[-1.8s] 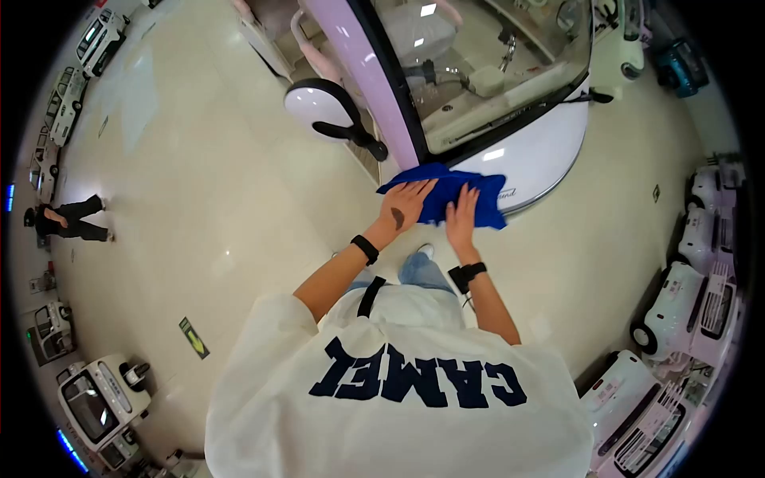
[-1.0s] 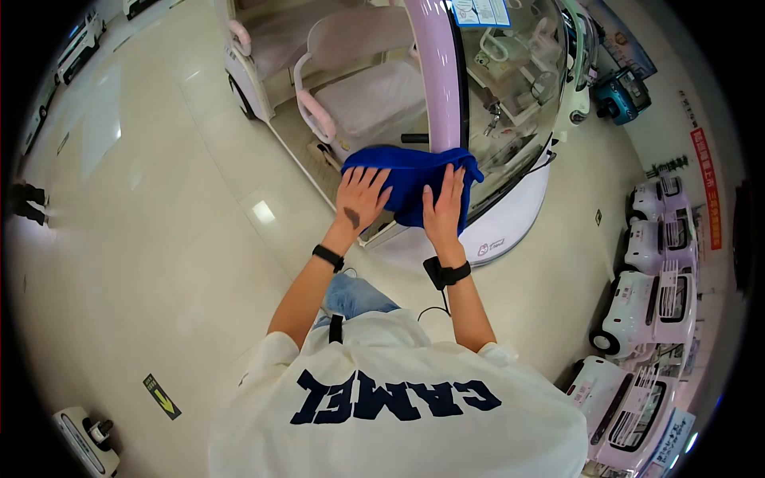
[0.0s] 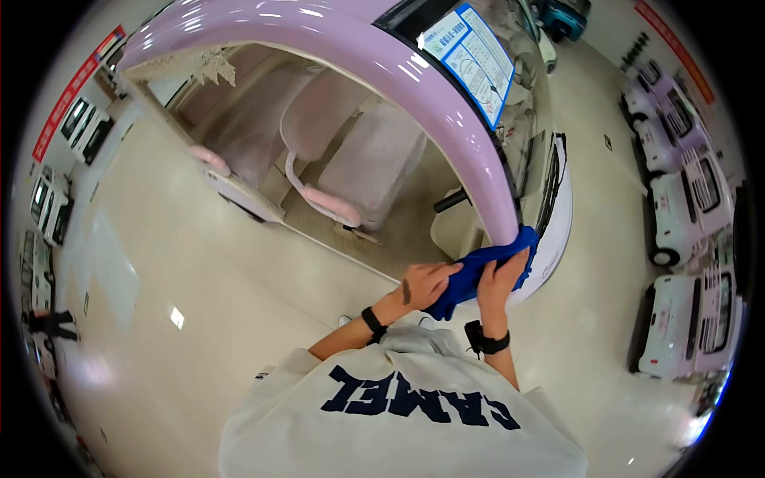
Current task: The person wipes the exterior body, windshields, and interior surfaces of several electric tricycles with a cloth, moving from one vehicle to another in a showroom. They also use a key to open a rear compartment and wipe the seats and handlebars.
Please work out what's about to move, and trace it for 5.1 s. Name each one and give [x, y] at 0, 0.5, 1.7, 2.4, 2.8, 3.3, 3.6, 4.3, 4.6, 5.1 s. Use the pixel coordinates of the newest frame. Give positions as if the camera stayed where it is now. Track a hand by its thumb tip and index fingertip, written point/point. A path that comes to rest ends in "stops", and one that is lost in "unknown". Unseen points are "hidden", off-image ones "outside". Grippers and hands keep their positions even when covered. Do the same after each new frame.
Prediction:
blue cloth: [478, 268] [443, 250] [242, 52] [138, 57] [126, 70] [125, 64] [123, 62] [120, 66] [121, 74] [133, 98]
left hand: [446, 276]/[460, 262] [396, 251]/[406, 236] [212, 138]/[219, 144] [136, 58]/[134, 44] [127, 63]/[124, 56] [127, 66]/[125, 58] [125, 68]/[123, 60] [119, 74]/[120, 67] [122, 82]/[123, 74] [142, 109]/[143, 100]
right hand: [493, 255]/[521, 237] [473, 218]/[514, 195] [176, 50]/[178, 26] [142, 55]/[144, 40] [129, 62]/[131, 51] [125, 64]/[128, 52] [123, 66]/[127, 55] [119, 70]/[123, 61] [119, 77]/[124, 69] [130, 92]/[133, 85]

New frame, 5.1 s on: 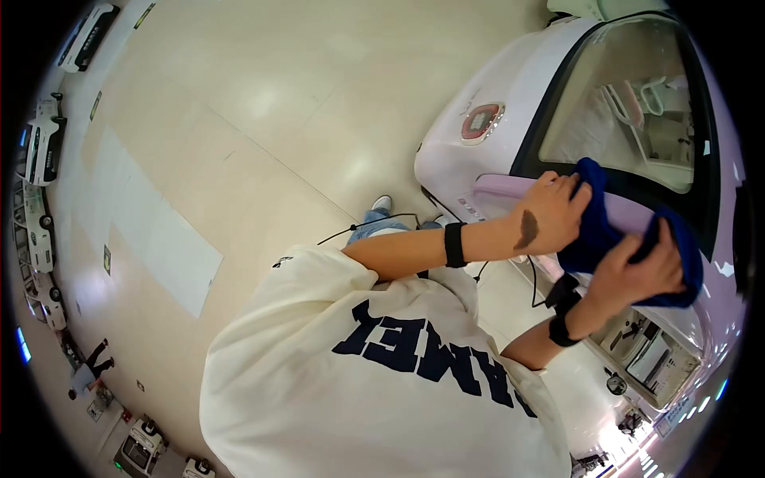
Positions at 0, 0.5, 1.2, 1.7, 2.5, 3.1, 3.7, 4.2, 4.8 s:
blue cloth: [622, 239] [513, 192] [644, 275] [671, 302] [690, 356] [693, 329] [669, 403] [668, 407] [661, 410]
left hand: [571, 215]/[584, 181] [503, 192]/[511, 174] [573, 222]/[597, 201] [621, 285]/[652, 281] [641, 327]/[650, 325] unknown
right hand: [642, 226]/[661, 213] [499, 206]/[506, 188] [654, 316]/[676, 317] [671, 325]/[693, 326] [704, 372]/[712, 370] [689, 386]/[698, 379] [673, 406]/[677, 405] [666, 412]/[670, 412] [659, 412]/[662, 412]

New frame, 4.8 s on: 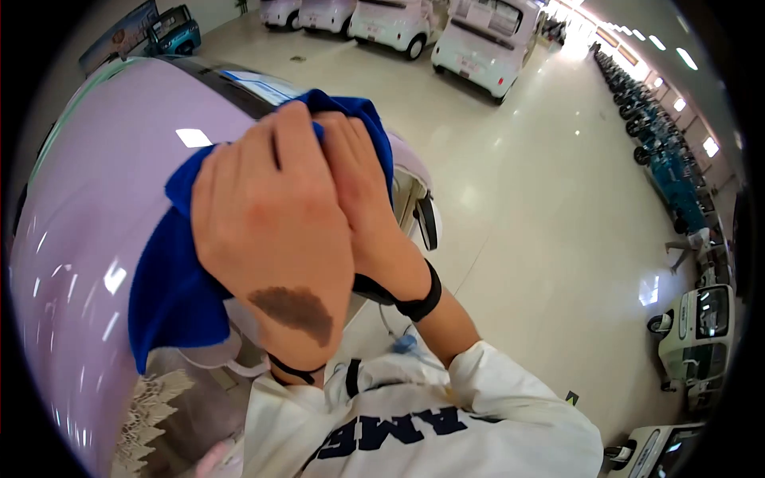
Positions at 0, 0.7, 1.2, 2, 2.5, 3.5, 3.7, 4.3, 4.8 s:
blue cloth: [239, 221] [408, 165] [407, 177] [431, 193] [442, 163] [387, 130] [384, 127] [383, 132] [359, 122]
left hand: [294, 139]/[295, 99] [427, 146]/[427, 133] [439, 178]/[443, 158] [445, 203]/[445, 192] [443, 148]/[440, 144] [411, 151]/[405, 145] [410, 148]/[399, 140] [398, 144]/[385, 144] [376, 131]/[364, 131]
right hand: [300, 169]/[300, 132] [408, 166]/[410, 142] [423, 168]/[418, 158] [429, 174]/[428, 171] [439, 159]/[439, 164] [384, 137]/[371, 129] [383, 138]/[370, 130] [389, 130]/[374, 128] [358, 131]/[342, 126]

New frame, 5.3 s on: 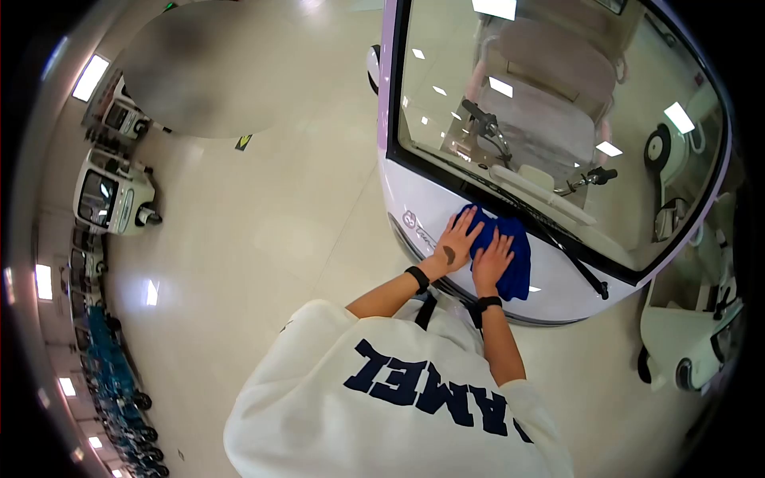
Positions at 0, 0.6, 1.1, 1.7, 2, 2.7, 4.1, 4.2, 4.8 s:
blue cloth: [500, 249] [551, 279] [566, 283] [484, 236] [444, 221] [521, 270] [489, 274] [472, 266] [542, 298]
left hand: [471, 243]/[483, 219] [512, 282]/[535, 259] [535, 290]/[556, 275] [442, 218]/[464, 203] [404, 216]/[415, 192] [483, 294]/[500, 266] [438, 279]/[456, 262] [419, 282]/[434, 262] [509, 313]/[532, 300]
right hand: [481, 245]/[497, 224] [551, 279]/[562, 259] [563, 281]/[575, 263] [474, 234]/[491, 212] [427, 224]/[431, 198] [521, 288]/[521, 269] [473, 272]/[476, 249] [449, 264]/[447, 242] [546, 313]/[551, 295]

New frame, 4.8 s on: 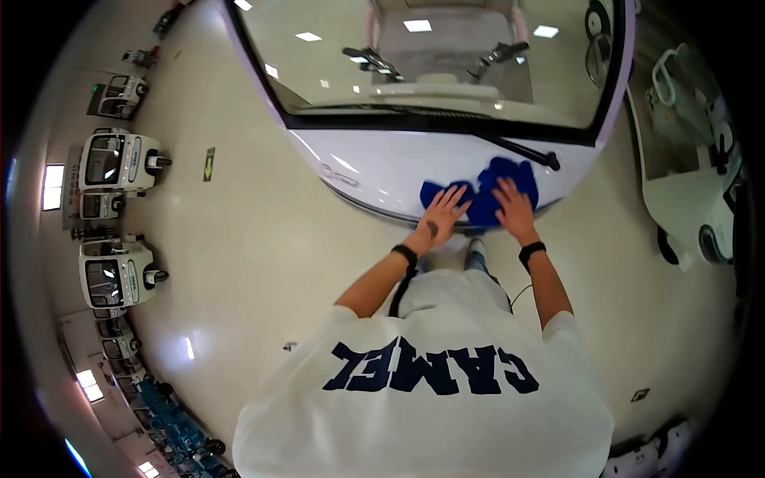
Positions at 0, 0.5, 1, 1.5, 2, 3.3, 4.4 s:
blue cloth: [484, 194] [494, 202] [406, 196] [301, 256] [206, 290] [132, 296] [111, 292]
left hand: [452, 220]/[471, 199] [463, 221]/[475, 204] [370, 239]/[374, 222] [284, 283]/[284, 271] [219, 297]/[223, 299] [130, 296]/[130, 294] [111, 291]/[111, 290]
right hand: [500, 209]/[495, 188] [494, 204]/[494, 181] [395, 193]/[385, 185] [315, 231]/[306, 229] [200, 286]/[194, 288] [133, 294]/[129, 294] [110, 292]/[107, 293]

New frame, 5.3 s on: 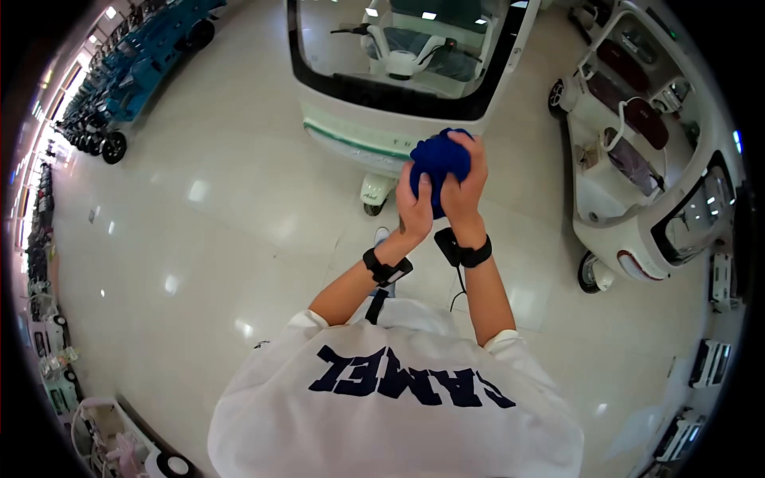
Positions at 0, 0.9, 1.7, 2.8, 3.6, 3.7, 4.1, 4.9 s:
blue cloth: [439, 167] [470, 30] [502, 67] [509, 17] outside outside outside outside
left hand: [425, 170]/[425, 159] [475, 51]/[480, 30] [495, 90]/[496, 70] [522, 42]/[503, 33] [534, 1]/outside [533, 5]/outside [536, 4]/outside outside
right hand: [455, 164]/[450, 132] [488, 41]/[487, 30] [523, 65]/[517, 54] [533, 29]/[528, 19] outside outside outside outside

